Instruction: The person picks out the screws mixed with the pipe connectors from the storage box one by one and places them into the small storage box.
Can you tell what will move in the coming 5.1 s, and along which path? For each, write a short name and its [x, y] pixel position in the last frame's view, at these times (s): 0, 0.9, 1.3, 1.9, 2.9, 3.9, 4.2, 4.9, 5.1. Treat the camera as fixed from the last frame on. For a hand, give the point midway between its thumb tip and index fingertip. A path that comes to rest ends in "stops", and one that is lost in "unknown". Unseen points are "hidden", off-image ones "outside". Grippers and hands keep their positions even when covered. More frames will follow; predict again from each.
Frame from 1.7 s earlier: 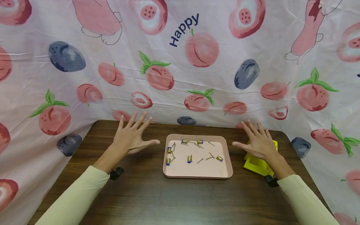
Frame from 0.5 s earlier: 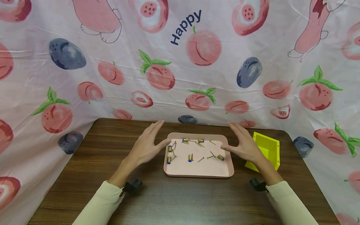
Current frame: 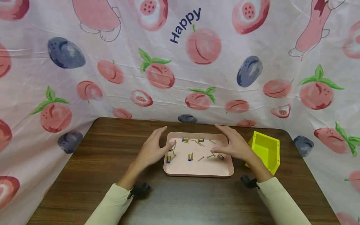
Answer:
brass screw: [201, 159] [201, 159] [201, 159] [201, 159] [200, 159] [202, 154] [206, 148] [215, 143] [216, 144]
left hand: [164, 134] [163, 137] [162, 138] [161, 142] stops
right hand: [207, 137] [194, 146] [194, 151] [196, 156] [196, 157] [200, 149] [203, 147] [210, 145] [212, 145]

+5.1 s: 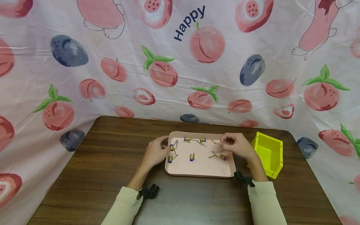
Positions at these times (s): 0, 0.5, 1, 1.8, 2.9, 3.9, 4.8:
brass screw: [218, 144] [223, 142] [226, 142] [238, 139] [263, 143] [269, 147] hidden
right hand: [214, 145] [218, 143] [221, 143] [234, 141] [259, 141] [264, 145] [256, 137]

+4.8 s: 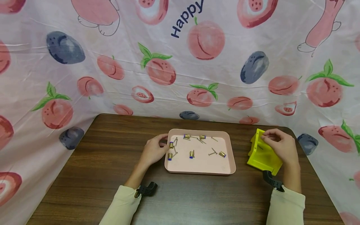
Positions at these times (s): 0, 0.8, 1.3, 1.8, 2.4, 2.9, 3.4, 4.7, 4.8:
right hand: [256, 135] [236, 135] [226, 137] [219, 138] [213, 140] [209, 142] [208, 148] stops

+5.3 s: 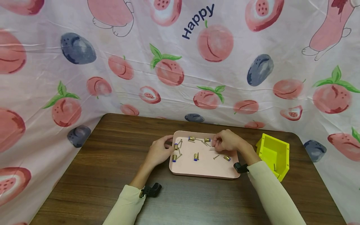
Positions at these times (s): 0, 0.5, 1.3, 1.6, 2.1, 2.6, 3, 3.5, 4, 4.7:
brass screw: [213, 150] [213, 148] [216, 147] [218, 143] [222, 140] [230, 140] [238, 140] [246, 141] [257, 142] [272, 147]
right hand: [209, 148] [210, 146] [212, 142] [213, 141] [218, 140] [225, 141] [232, 141] [241, 142] [253, 143] [266, 145]

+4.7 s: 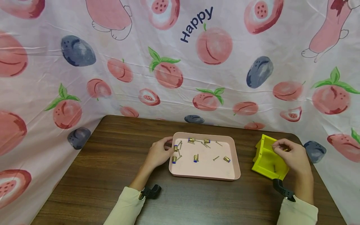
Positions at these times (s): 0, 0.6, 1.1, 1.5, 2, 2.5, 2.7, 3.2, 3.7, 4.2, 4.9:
brass screw: [272, 149] [274, 152] [274, 154] [264, 158] stops
right hand: [266, 146] [271, 149] [271, 151] [270, 150] [268, 144] [259, 140] [255, 139] [243, 139] [233, 140] [227, 142] [218, 138]

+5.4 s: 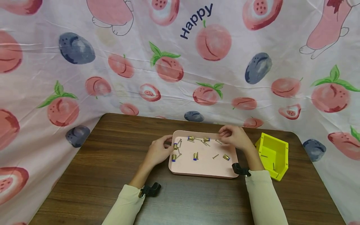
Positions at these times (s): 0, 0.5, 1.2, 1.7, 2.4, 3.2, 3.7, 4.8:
brass screw: [218, 142] [218, 142] [213, 142] [211, 145] [211, 144] [209, 147] [210, 149] [208, 146]
right hand: [213, 136] [211, 140] [205, 142] stops

